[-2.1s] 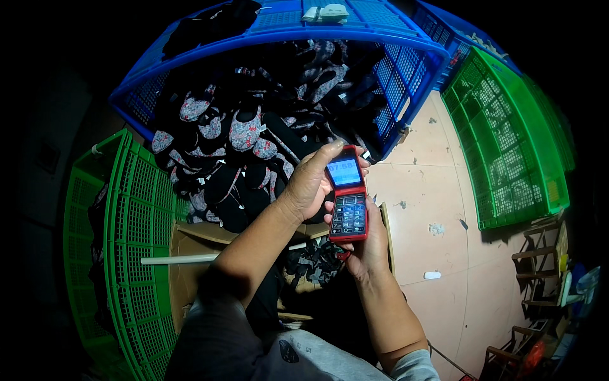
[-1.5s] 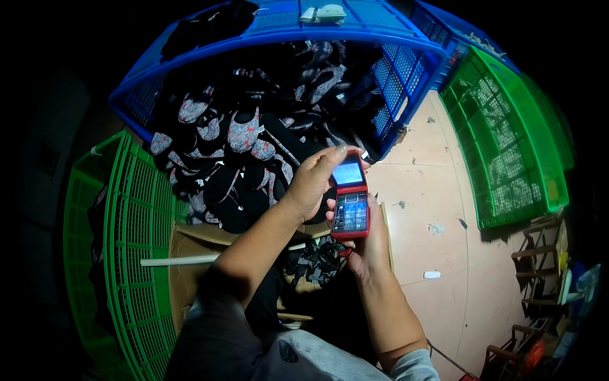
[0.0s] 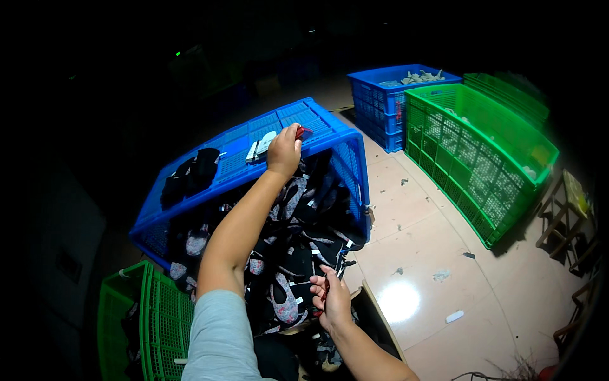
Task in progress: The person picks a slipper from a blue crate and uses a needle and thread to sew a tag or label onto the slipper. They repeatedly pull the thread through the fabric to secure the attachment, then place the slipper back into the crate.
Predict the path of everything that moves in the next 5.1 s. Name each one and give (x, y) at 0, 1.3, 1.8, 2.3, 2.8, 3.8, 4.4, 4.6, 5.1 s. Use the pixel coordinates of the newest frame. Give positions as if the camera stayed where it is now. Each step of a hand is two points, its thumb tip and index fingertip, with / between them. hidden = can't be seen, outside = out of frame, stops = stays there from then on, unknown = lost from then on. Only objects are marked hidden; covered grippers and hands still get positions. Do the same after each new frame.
red flip phone: (302, 132) (310, 142) stops
red-handled scissors: (336, 276) (334, 279) (321, 287) (312, 291) (318, 291) (271, 350) (268, 351) (269, 350) (260, 360)
floral slipper with black lining: (284, 299) (284, 299) (284, 299) (284, 299) (281, 298) outside outside outside outside
left hand: (299, 141)/(297, 125) (311, 165)/(301, 142) (267, 320)/(265, 307) (266, 330)/(260, 323) (298, 309)/(296, 318) outside outside/(241, 375) outside/(248, 376) (250, 378)/(246, 376)
right hand: (332, 269)/(322, 267) (323, 278)/(317, 271) (307, 280)/(301, 273) (300, 280)/(297, 272) (307, 283)/(303, 275) (263, 359)/(261, 354) (260, 358)/(258, 358) stops

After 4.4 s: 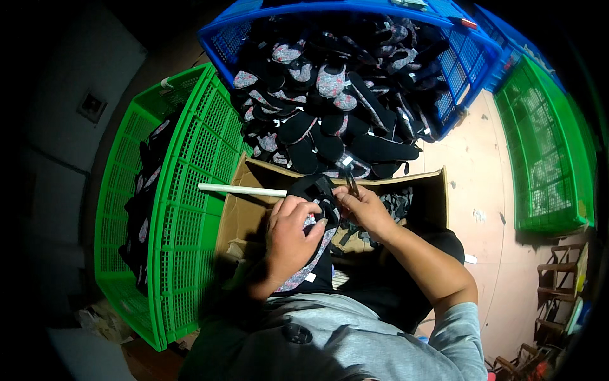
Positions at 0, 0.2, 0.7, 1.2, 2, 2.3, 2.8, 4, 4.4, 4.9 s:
red-handled scissors: (353, 189) (353, 188) (347, 196) (337, 210) (333, 210) (332, 209) (333, 203) stops
left hand: (322, 225)/(317, 210) (328, 226)/(323, 213) (319, 219)/(317, 215) (313, 216)/(310, 213) (321, 219)/(319, 214) (320, 217)/(319, 213) (309, 197)/(311, 197) (318, 192)/(318, 192) stops
right hand: (340, 194)/(333, 195) (341, 192)/(334, 196) (349, 192)/(343, 191) (338, 217)/(344, 206) (331, 219)/(341, 207) (331, 216)/(340, 206) (333, 206)/(339, 208) stops

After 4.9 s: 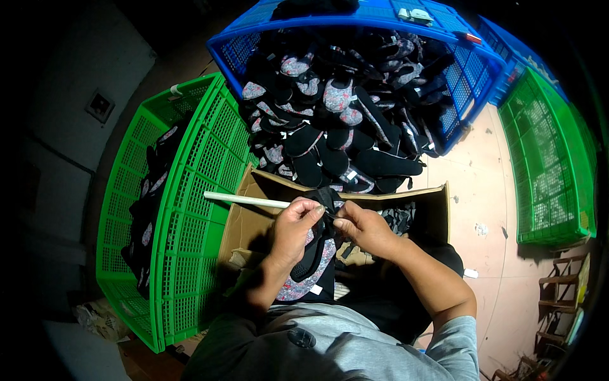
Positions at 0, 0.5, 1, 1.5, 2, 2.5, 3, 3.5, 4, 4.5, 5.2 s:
floral slipper with black lining: (312, 253) (313, 253) (320, 239) (320, 250) stops
left hand: (321, 209)/(322, 210) (320, 205)/(318, 204) (337, 259)/(343, 253) (321, 231)/(316, 221) (316, 224)/(313, 213) stops
right hand: (335, 224)/(342, 220) (336, 220)/(340, 221) (337, 213)/(339, 220) (336, 214)/(338, 222) (332, 224)/(337, 232) (333, 221)/(338, 230) (333, 220)/(338, 229) (334, 220)/(338, 229) (334, 221)/(340, 229) stops

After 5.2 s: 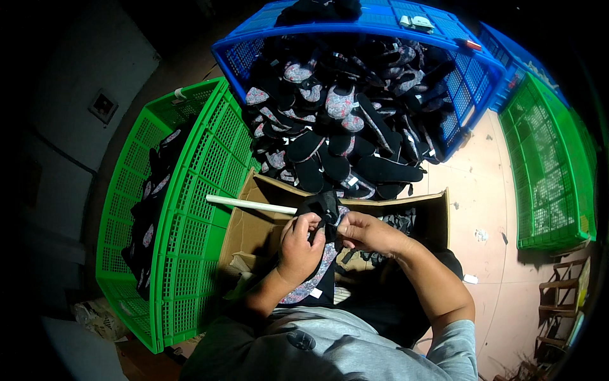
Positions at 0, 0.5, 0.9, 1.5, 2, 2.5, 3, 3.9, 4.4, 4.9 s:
red-handled scissors: (338, 228) (337, 227) (354, 210) (341, 227) (338, 234) (331, 241) (333, 239) (326, 236) stops
left hand: (321, 230)/(317, 219) (323, 231)/(319, 220) (323, 229)/(318, 220) (318, 230)/(316, 228) (317, 232)/(311, 231) (311, 237)/(307, 238) (316, 237)/(312, 227) (307, 230)/(305, 228) stops
right hand: (338, 227)/(344, 235) (337, 226)/(342, 234) (353, 209)/(356, 219) (341, 225)/(345, 236) (338, 232)/(343, 241) (331, 239)/(339, 250) (332, 237)/(341, 248) (326, 242)/(334, 234) (322, 242)/(333, 231) (322, 240)/(333, 232)

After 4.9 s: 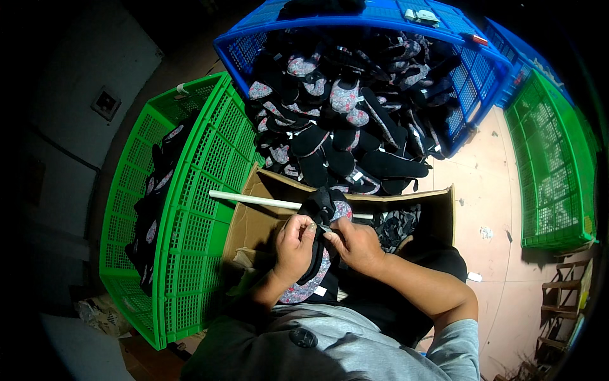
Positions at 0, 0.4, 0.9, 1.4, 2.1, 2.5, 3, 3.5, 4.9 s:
red-handled scissors: (329, 231) (329, 231) (328, 232) (328, 231) (331, 230) (332, 229) (333, 228) (336, 222) (347, 204)
left hand: (313, 225)/(311, 225) (312, 225)/(311, 225) (312, 227)/(311, 226) (315, 229)/(312, 227) (313, 224)/(312, 224) (316, 226)/(314, 224) (317, 227)/(315, 225) (319, 229)/(316, 226) (328, 229)/(325, 223)
right hand: (326, 237)/(337, 228) (326, 237)/(337, 228) (326, 238)/(336, 229) (326, 237)/(336, 229) (329, 237)/(339, 227) (330, 236)/(340, 227) (331, 234)/(339, 226) (335, 228)/(341, 225) (340, 214)/(342, 210)

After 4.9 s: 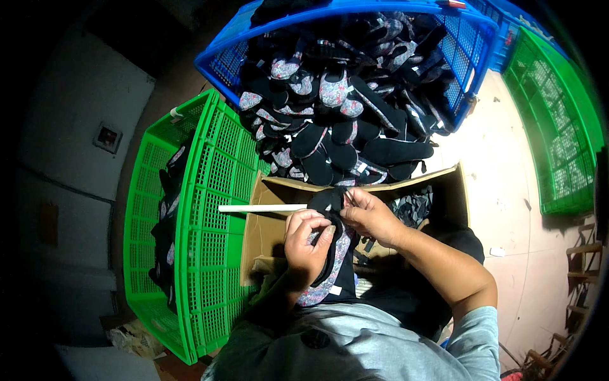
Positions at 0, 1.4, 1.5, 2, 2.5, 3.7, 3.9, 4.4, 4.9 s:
red-handled scissors: (346, 201) (341, 212) (340, 215) (340, 218) (340, 216) (341, 214) (340, 214) (341, 213) (351, 196)
left hand: (332, 229)/(326, 224) (325, 202)/(325, 200) (325, 202)/(325, 199) (326, 202)/(327, 199) (332, 207)/(332, 204) (333, 207)/(335, 205) (333, 207)/(334, 204) (332, 206)/(334, 204) (323, 213)/(319, 209)
right hand: (341, 212)/(343, 208) (340, 213)/(346, 212) (339, 217)/(348, 212) (341, 222)/(352, 212) (340, 220)/(352, 210) (340, 219)/(351, 210) (340, 218)/(352, 210) (341, 218)/(352, 209) (349, 199)/(355, 206)

